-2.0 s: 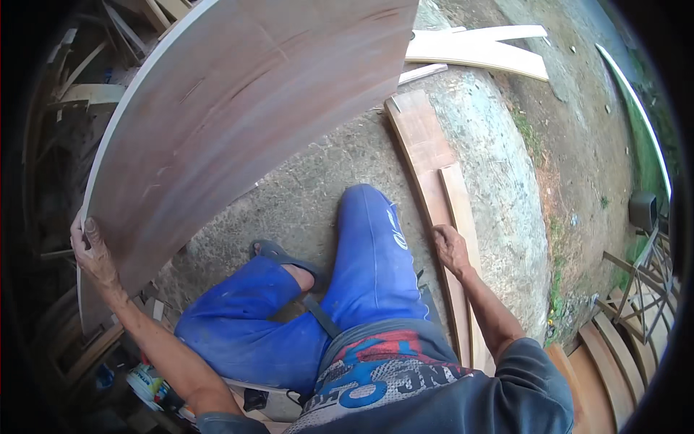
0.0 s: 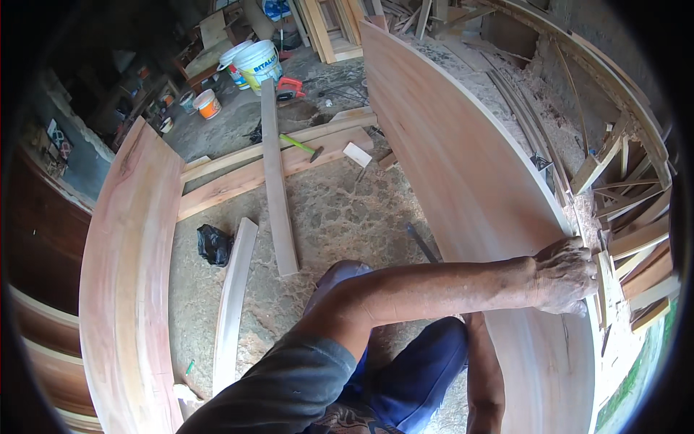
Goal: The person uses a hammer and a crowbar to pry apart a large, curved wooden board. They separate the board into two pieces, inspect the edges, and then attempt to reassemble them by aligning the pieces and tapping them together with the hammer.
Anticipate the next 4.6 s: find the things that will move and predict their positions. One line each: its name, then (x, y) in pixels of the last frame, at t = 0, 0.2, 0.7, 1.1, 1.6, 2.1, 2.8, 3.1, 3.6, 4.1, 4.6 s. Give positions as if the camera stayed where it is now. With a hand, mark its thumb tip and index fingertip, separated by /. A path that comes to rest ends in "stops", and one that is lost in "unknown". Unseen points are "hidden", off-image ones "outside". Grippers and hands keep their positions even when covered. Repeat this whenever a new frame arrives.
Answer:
dark steel crowbar: (427, 252) (411, 224) (383, 179) (376, 146) (372, 146) (365, 140) (369, 141) (363, 139) (368, 142) stops
left hand: (575, 314)/(581, 289) (565, 314)/(572, 289) (356, 164)/(353, 153) (291, 198)/(279, 181) (290, 197)/(278, 185) (284, 199)/(277, 191) (357, 146)/(364, 154) (356, 147)/(358, 152) (361, 150)/(362, 158) stops
right hand: (449, 290)/(446, 288) (426, 247)/(423, 243) (383, 212)/(382, 200) (372, 171)/(374, 163) (364, 158)/(367, 161) (349, 153)/(357, 154) (355, 150)/(361, 151) (398, 106)/(399, 98) (460, 102)/(482, 121) (466, 113)/(484, 122) (472, 148)/(505, 141)

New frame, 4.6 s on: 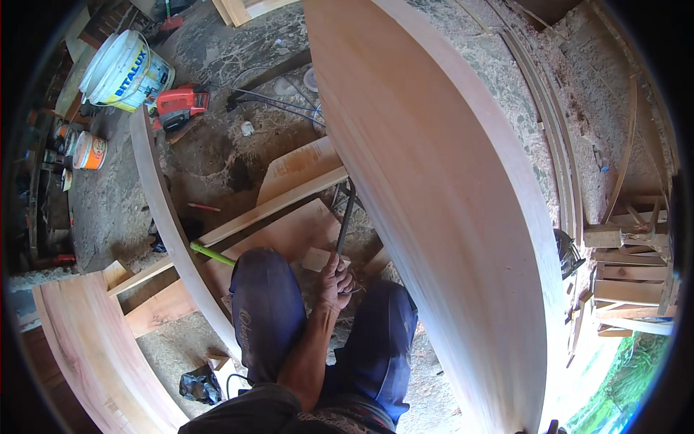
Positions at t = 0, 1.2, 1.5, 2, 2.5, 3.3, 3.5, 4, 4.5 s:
dark steel crowbar: (344, 228) (350, 225) (352, 220) (343, 225) (349, 227) (356, 226) (359, 225) (349, 220) (352, 219)
left hand: (332, 253)/(339, 270) (341, 251)/(348, 265) (341, 244)/(348, 259) (326, 240)/(333, 258) (337, 248)/(345, 263) (344, 251)/(354, 266) (349, 251)/(359, 265) (333, 241)/(340, 256) (339, 249)/(348, 265)
right hand: (512, 433)/(547, 420) (517, 431)/(553, 415) (532, 409)/(554, 399) (527, 418)/(561, 402) (523, 422)/(553, 411) (531, 426)/(568, 406) (538, 411)/(570, 394) (539, 410)/(559, 400) (530, 426)/(563, 404)

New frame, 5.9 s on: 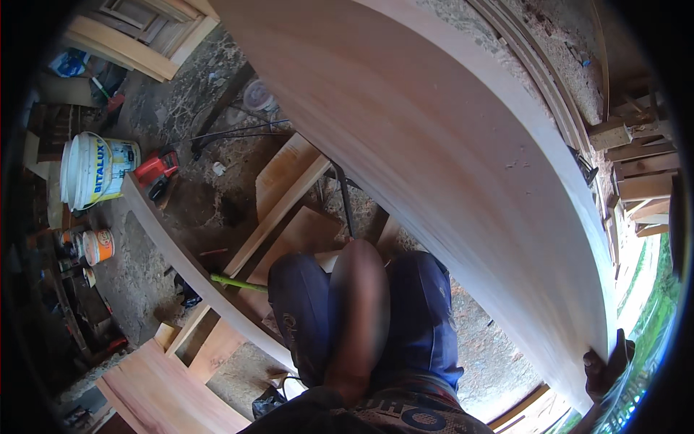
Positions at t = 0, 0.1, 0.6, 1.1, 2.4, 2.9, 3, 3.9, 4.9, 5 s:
dark steel crowbar: (348, 213) (346, 209) (347, 221) (331, 237) (352, 211) (333, 202) (332, 203) (338, 210) (346, 216) (346, 217)
left hand: (344, 238)/(359, 247) (342, 234)/(357, 244) (345, 242)/(360, 259) (338, 249)/(358, 254) (355, 218)/(358, 217) (335, 206)/(339, 208) (333, 209)/(338, 209) (337, 212)/(348, 221) (279, 228)/(259, 224) (281, 228)/(261, 223)
right hand: (588, 361)/(618, 335) (583, 348)/(609, 335) (578, 349)/(605, 319) (476, 373)/(474, 362) (360, 268)/(364, 240) (339, 258)/(339, 232) (336, 257)/(337, 232) (385, 246)/(379, 236) (404, 241)/(385, 255) (405, 241)/(386, 254)

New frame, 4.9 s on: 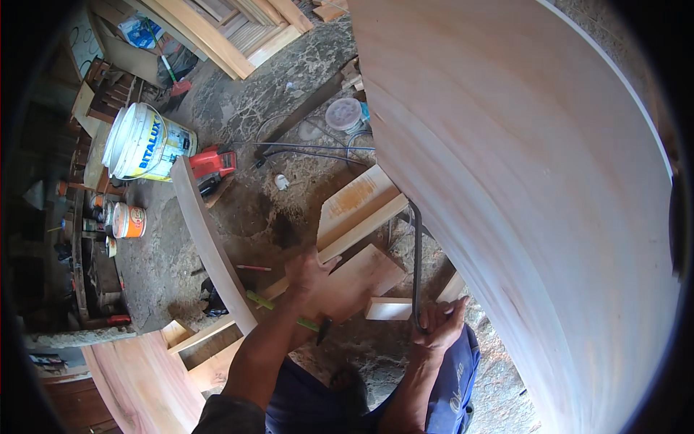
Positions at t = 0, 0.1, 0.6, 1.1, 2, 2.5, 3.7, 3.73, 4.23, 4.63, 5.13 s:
dark steel crowbar: (418, 264) (417, 265) (421, 259) (419, 262) (424, 272) (418, 263) (414, 264) (414, 264) (400, 263) (397, 263) (411, 259)
left hand: (336, 261)/(315, 251) (338, 261)/(318, 251) (339, 261)/(316, 255) (338, 263)/(316, 258) (331, 257)/(309, 235) (329, 257)/(308, 240) (331, 258)/(311, 243) (332, 258)/(311, 242) (331, 258)/(310, 243) (335, 258)/(311, 246) (337, 258)/(314, 246)
right hand: (471, 301)/(450, 312) (472, 300)/(451, 311) (474, 296)/(454, 310) (473, 297)/(455, 310) (465, 303)/(449, 320) (458, 298)/(444, 313) (448, 302)/(436, 320) (448, 301)/(436, 319) (427, 296)/(418, 313) (423, 294)/(409, 305) (446, 291)/(437, 306)

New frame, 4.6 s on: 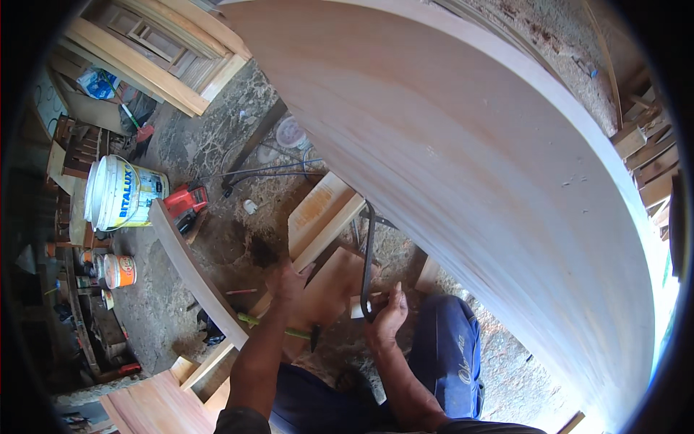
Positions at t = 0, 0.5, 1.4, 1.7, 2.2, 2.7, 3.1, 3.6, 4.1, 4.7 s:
dark steel crowbar: (369, 258) (382, 252) (383, 250) (391, 270) (346, 268) (345, 231) (345, 235) (341, 234) (338, 234) (348, 225)
left hand: (314, 265)/(290, 259) (315, 265)/(293, 259) (312, 262)/(291, 246) (355, 275)/(357, 245) (324, 275)/(316, 266) (325, 240)/(315, 234) (330, 245)/(316, 240) (319, 245)/(303, 239) (315, 246)/(301, 242) (320, 241)/(305, 235)
right hand: (400, 282)/(389, 295) (423, 275)/(417, 291) (420, 272)/(416, 290) (425, 285)/(420, 304) (390, 239)/(379, 241) (366, 219)/(360, 220) (367, 219)/(360, 222) (366, 218)/(360, 221) (366, 218)/(357, 222) (293, 342)/(285, 332)

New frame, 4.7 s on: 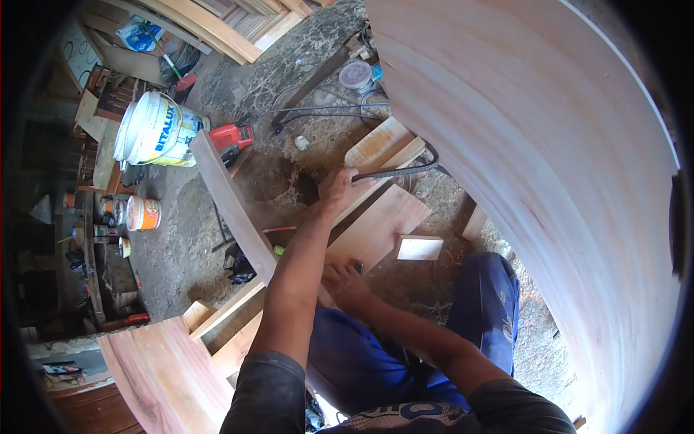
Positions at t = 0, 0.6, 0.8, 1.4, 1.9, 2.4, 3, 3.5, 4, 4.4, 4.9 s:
dark steel crowbar: (398, 171) (400, 173) (407, 175) (401, 177) (399, 177) (402, 179) (404, 174) (384, 178) (397, 180) stops
hammer with green handle: (338, 268) (449, 240) (433, 246) (437, 218) (414, 187) (438, 219) (417, 198) (408, 226) (427, 224) stops
left hand: (370, 183)/(353, 178) (370, 184)/(356, 180) (375, 185)/(361, 181) (372, 189)/(360, 184) (374, 187)/(362, 185) (372, 187)/(361, 184) (373, 188)/(360, 185) (338, 190)/(337, 187) (342, 205)/(340, 192) (319, 195)/(321, 197) (322, 195)/(321, 200)
right hand: (327, 287)/(320, 275) (429, 247)/(432, 238) (444, 230)/(436, 221) (441, 216)/(434, 216) (421, 188)/(414, 195) (433, 204)/(425, 208) (423, 198)/(417, 205) (392, 227)/(405, 226) (324, 188)/(331, 183) (329, 192)/(335, 194) (331, 200)/(337, 200)

